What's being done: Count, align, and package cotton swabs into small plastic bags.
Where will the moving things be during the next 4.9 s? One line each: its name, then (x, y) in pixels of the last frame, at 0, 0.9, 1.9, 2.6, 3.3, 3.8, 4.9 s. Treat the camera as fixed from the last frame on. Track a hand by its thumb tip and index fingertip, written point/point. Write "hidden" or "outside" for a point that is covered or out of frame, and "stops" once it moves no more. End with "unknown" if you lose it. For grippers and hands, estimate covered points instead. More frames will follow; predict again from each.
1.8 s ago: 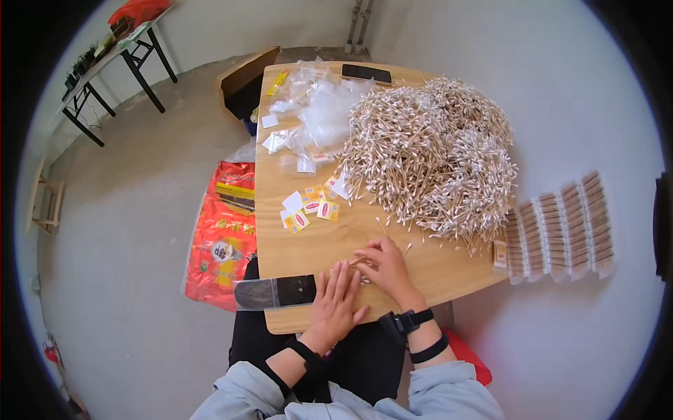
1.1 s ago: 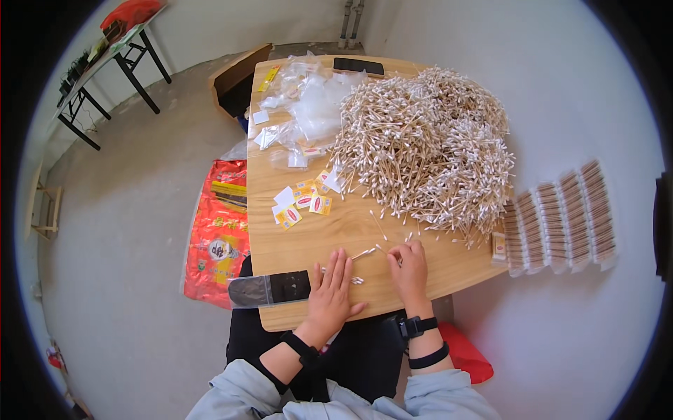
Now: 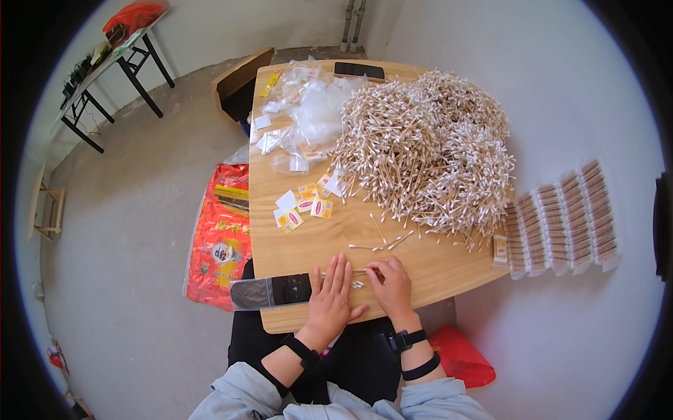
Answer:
single cotton swab: (401, 240) (401, 240) (401, 240) (401, 240) (401, 240) (401, 240) (360, 264)
right hand: (370, 272)/(370, 268) (370, 274)/(371, 271) (373, 280)/(373, 274) (362, 278)/(363, 272) (360, 284)/(363, 278) (382, 262)/(382, 251) (373, 269)/(376, 265)

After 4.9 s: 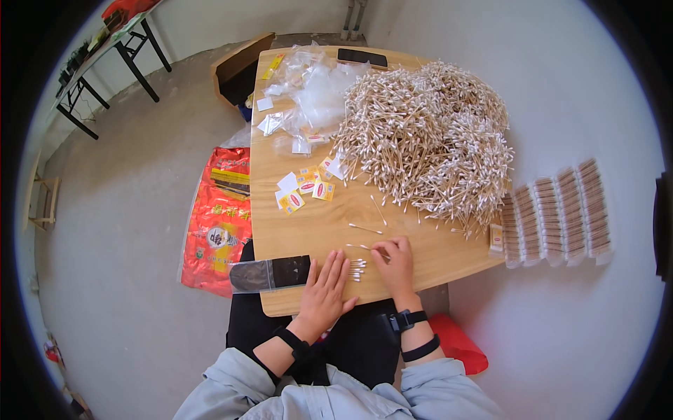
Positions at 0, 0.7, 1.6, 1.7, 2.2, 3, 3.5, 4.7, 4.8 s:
right hand: (373, 253)/(376, 249) (378, 239)/(379, 234) (363, 246)/(364, 245) (365, 241)/(366, 240) (365, 240)/(368, 239) unknown

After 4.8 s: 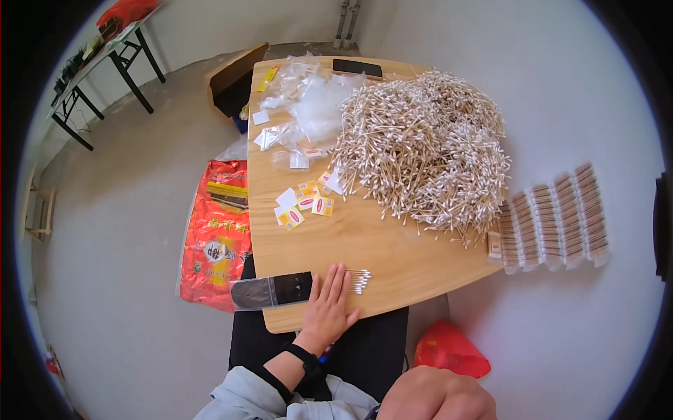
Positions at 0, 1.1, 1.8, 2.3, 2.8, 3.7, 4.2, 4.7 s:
right hand: outside outside outside outside outside outside (379, 286)/(382, 270) (348, 198)/(356, 194)

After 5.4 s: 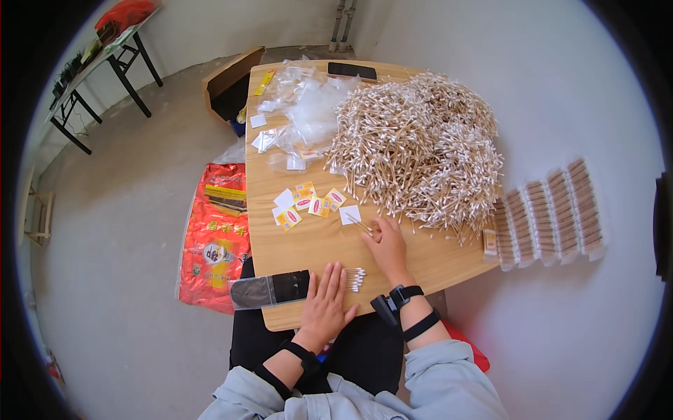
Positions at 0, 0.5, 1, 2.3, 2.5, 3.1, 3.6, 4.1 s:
bunch of cotton swabs: (351, 284) (351, 281) (353, 278) (341, 277) (341, 277) (333, 277) (327, 277) (309, 281)
yellow label card with white back: (350, 215) (333, 256) (352, 222) stops
single cotton swab: hidden hidden hidden hidden hidden hidden (337, 251) (341, 236)
right hand: (368, 233)/(371, 229) (354, 262)/(355, 258) (358, 229)/(360, 224) (364, 262)/(363, 247) (355, 262)/(364, 247) (348, 259)/(348, 248) (350, 243)/(351, 238) (327, 260)/(319, 244)

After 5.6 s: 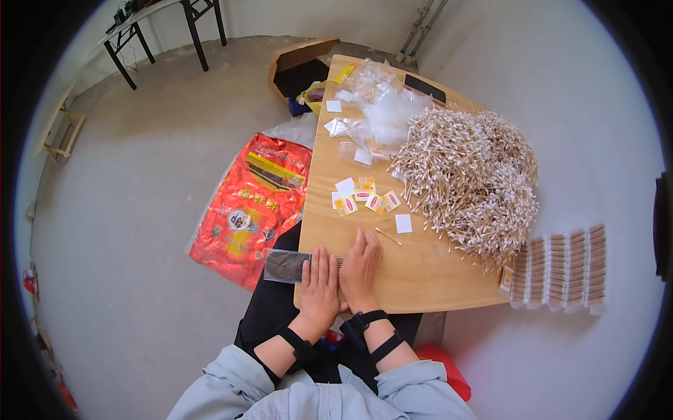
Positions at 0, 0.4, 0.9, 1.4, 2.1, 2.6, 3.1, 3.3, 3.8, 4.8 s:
bunch of cotton swabs: (339, 266) (339, 272) (339, 272) (328, 270) (326, 269) (313, 269) stops
flat black packing plate: (299, 267) (299, 267) (299, 267) (312, 269) (309, 268) (300, 267) (304, 270) (310, 271) stops
left hand: (348, 297)/(330, 256) (349, 307)/(330, 261) (350, 307)/(329, 261) (312, 279)/(306, 262) (306, 271)/(302, 264) (298, 265)/(288, 250) (287, 253)/(289, 256) (287, 255)/(289, 258) (290, 262)/(293, 263) (293, 262)/(296, 262)
right hand: (352, 249)/(361, 229) (351, 251)/(364, 229) (371, 254)/(385, 233) (348, 248)/(353, 227) (345, 248)/(349, 228) (330, 246)/(334, 226) (332, 246)/(336, 228) (348, 256)/(351, 242) (341, 260)/(345, 244) (330, 268)/(339, 245)

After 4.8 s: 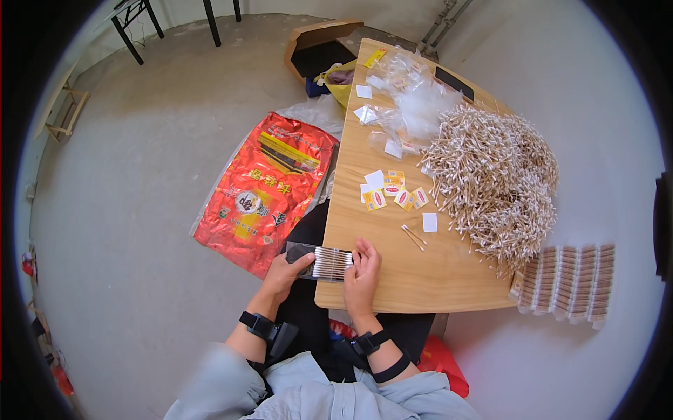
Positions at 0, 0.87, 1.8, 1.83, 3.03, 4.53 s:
yellow label card with white back: (430, 222) (430, 222) (435, 266) (432, 275) (373, 265) (337, 265)
left hand: (313, 254)/(315, 254) (312, 256)/(313, 254) (283, 242)/(296, 244) (283, 242)/(296, 244) (353, 300)/(345, 249) (310, 255)/(309, 251)
right hand: (351, 263)/(362, 239) (352, 256)/(357, 238) (421, 287)/(434, 265) (414, 302)/(433, 277) (377, 263)/(381, 254) (343, 263)/(344, 255)

